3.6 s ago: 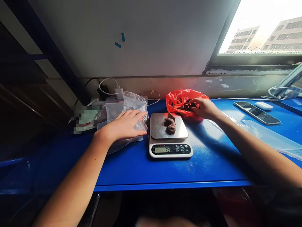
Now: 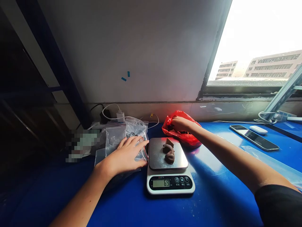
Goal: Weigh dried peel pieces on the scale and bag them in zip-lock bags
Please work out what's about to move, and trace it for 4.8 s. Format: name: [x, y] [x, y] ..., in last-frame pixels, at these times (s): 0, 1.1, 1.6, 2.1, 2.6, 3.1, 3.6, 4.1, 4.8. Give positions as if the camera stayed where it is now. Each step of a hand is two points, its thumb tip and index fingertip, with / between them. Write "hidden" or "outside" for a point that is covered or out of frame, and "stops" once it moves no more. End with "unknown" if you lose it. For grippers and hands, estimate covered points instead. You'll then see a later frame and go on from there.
clear zip-lock bag: [128, 161] [130, 161] [125, 157] [128, 160] [129, 160] [128, 161] [128, 159] [129, 159] [130, 154]
pale dried peel piece: hidden hidden hidden hidden hidden hidden hidden [182, 157] [177, 153]
left hand: [144, 162]/[148, 142] [146, 162]/[149, 142] [141, 159]/[143, 139] [142, 161]/[144, 141] [143, 161]/[146, 142] [143, 161]/[145, 142] [144, 161]/[146, 142] [144, 161]/[147, 141] [147, 154]/[147, 131]

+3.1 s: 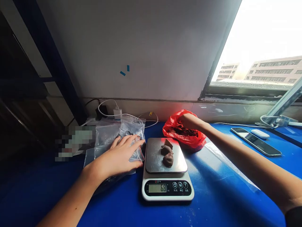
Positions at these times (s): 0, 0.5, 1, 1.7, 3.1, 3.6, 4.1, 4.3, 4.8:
clear zip-lock bag: [123, 161] [123, 160] [124, 159] [125, 155] [124, 155] [124, 158] [123, 158] [124, 155] [120, 152]
pale dried peel piece: hidden hidden [181, 160] [176, 156] stops
left hand: [139, 162]/[143, 141] [140, 162]/[143, 141] [141, 161]/[144, 141] [144, 155]/[145, 130] [146, 154]/[149, 129] [146, 155]/[150, 131] [146, 156]/[150, 132] [144, 153]/[147, 130] [142, 148]/[146, 126]
right hand: [183, 123]/[181, 126] [170, 126]/[173, 127] [182, 148]/[182, 152] [194, 139]/[193, 143] [187, 124]/[187, 128] [185, 126]/[187, 126] [181, 125]/[184, 125] [188, 123]/[188, 127] [185, 129]/[188, 128]

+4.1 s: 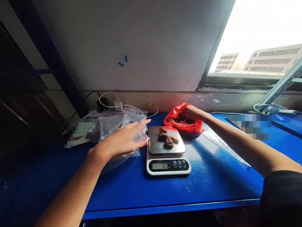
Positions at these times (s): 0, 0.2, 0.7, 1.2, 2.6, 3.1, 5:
clear zip-lock bag: [127, 143] [128, 141] [125, 138] [125, 139] [127, 140] [128, 141] [131, 132]
flat brown dried peel piece: hidden hidden hidden hidden [181, 142] [186, 139] [173, 132]
left hand: [148, 140]/[150, 120] [146, 139]/[148, 118] [144, 133]/[146, 114] [145, 133]/[147, 115] [147, 138]/[150, 118] [148, 139]/[150, 118] [145, 131]/[139, 102]
right hand: [179, 115]/[182, 115] [185, 113]/[186, 116] [183, 119]/[186, 118] [190, 113]/[187, 111] [181, 133]/[179, 137] [187, 139]/[187, 142] [186, 133]/[183, 134]

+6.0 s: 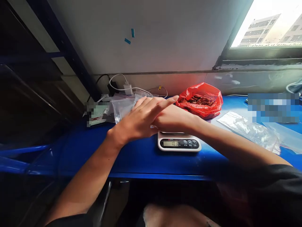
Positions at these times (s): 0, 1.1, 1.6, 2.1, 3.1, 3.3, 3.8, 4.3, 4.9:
clear zip-lock bag: [139, 120] [147, 118] [150, 118] [152, 119] [148, 121] [147, 122] [149, 125] [159, 128] [159, 115]
bunch of dried peel pieces: [176, 120] [176, 120] [176, 120] [176, 120] [171, 96] [155, 96] [142, 140] [159, 140] [157, 129]
pale dried peel piece: [182, 120] [182, 120] [184, 121] [165, 116] hidden hidden hidden hidden hidden
left hand: [159, 123]/[177, 99] [160, 119]/[165, 88] [161, 121]/[168, 92] [164, 125]/[172, 94] [166, 118]/[154, 84] [168, 116]/[150, 83] [172, 120]/[153, 84] [155, 104]/[154, 102] [145, 94]/[144, 93]

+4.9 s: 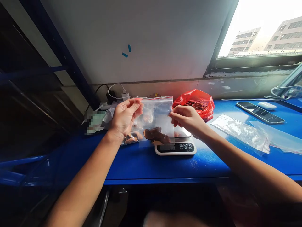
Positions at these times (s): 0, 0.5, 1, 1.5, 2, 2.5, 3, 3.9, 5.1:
clear zip-lock bag: [156, 121] [165, 133] [176, 147] [177, 151] [170, 140] [139, 106] [134, 110] [136, 112] [136, 112]
bunch of dried peel pieces: [155, 134] [163, 148] [173, 158] [176, 160] [168, 154] [141, 119] hidden hidden hidden
large curled dried peel piece: hidden hidden hidden hidden hidden hidden hidden [193, 101] [170, 122]
left hand: [142, 102]/[141, 102] [148, 111]/[148, 121] [164, 121]/[159, 132] [165, 126]/[163, 134] [158, 118]/[156, 128] [123, 88]/[126, 92] [148, 114]/[147, 109] [148, 117]/[147, 113] [149, 119]/[149, 113]
right hand: [168, 113]/[171, 120] [173, 109]/[176, 120] [166, 123]/[165, 122] [168, 124]/[168, 126] [186, 123]/[185, 126] [212, 104]/[211, 105] unknown

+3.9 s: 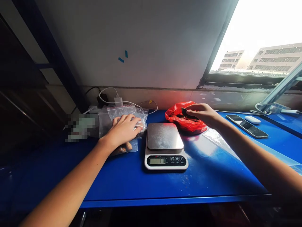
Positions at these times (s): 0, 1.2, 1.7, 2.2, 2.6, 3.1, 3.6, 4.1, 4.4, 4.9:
large curled dried peel piece: [187, 112] [163, 132] stops
cupped dried peel piece: hidden hidden hidden hidden [186, 116] [171, 128] stops
dark dried peel piece: hidden hidden hidden hidden hidden hidden hidden hidden [185, 110] [181, 120]
right hand: [186, 112]/[184, 113] [174, 118]/[174, 118] [190, 122]/[187, 121] [186, 119]/[186, 118] [187, 115]/[185, 116] [176, 126]/[175, 128] [188, 117]/[185, 118] [179, 116]/[182, 119] [186, 112]/[186, 113] [186, 120]/[184, 117]

